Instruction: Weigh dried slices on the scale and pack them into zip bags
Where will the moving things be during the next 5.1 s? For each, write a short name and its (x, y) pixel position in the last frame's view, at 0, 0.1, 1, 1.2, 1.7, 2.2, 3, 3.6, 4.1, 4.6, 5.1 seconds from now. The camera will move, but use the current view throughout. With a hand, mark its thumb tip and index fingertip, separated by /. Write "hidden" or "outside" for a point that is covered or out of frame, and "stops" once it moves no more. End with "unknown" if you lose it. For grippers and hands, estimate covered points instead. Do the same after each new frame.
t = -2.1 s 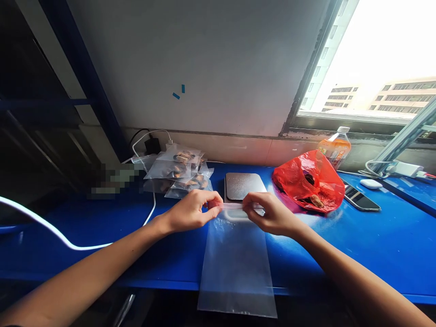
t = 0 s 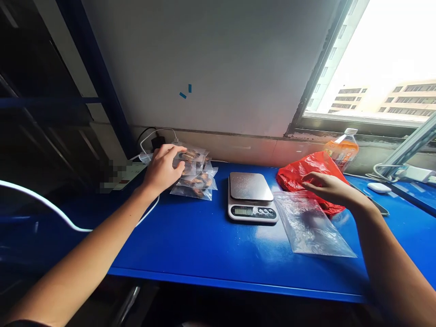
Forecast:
clear zip bag with dried slices: (185, 161) (187, 162) (247, 195) (252, 202) (250, 226) (242, 253) (232, 268) (224, 275) (223, 272) (227, 275) (255, 269)
left hand: (182, 163)/(186, 152) (183, 162)/(186, 153) (226, 205)/(239, 207) (236, 225)/(248, 230) (222, 192)/(225, 190) (230, 204)/(228, 205) (236, 211)/(236, 216) (240, 222)/(240, 228) (236, 215)/(236, 221) (234, 217)/(235, 222) (228, 212)/(230, 212)
right hand: (303, 184)/(307, 187) (300, 185)/(304, 187) (264, 181)/(243, 185) (257, 189)/(252, 185) (247, 209)/(245, 186) (248, 217)/(237, 202) (243, 213)/(244, 216) (248, 228)/(243, 217) (241, 225)/(245, 226) (239, 228)/(255, 231) (253, 202)/(275, 214)

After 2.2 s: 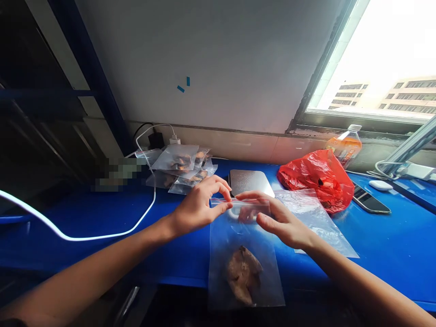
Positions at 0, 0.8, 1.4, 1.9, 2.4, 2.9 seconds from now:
clear zip bag with dried slices: (244, 256) (233, 271) (225, 278) (223, 275) (227, 279) (257, 273)
left hand: (230, 203)/(228, 204) (236, 210)/(236, 215) (241, 222)/(240, 228) (236, 215)/(236, 221) (234, 217)/(235, 222) (228, 212)/(230, 212)
right hand: (249, 218)/(237, 202) (243, 212)/(245, 216) (248, 229)/(244, 217) (241, 226)/(246, 226) (240, 228)/(256, 231) (255, 202)/(277, 214)

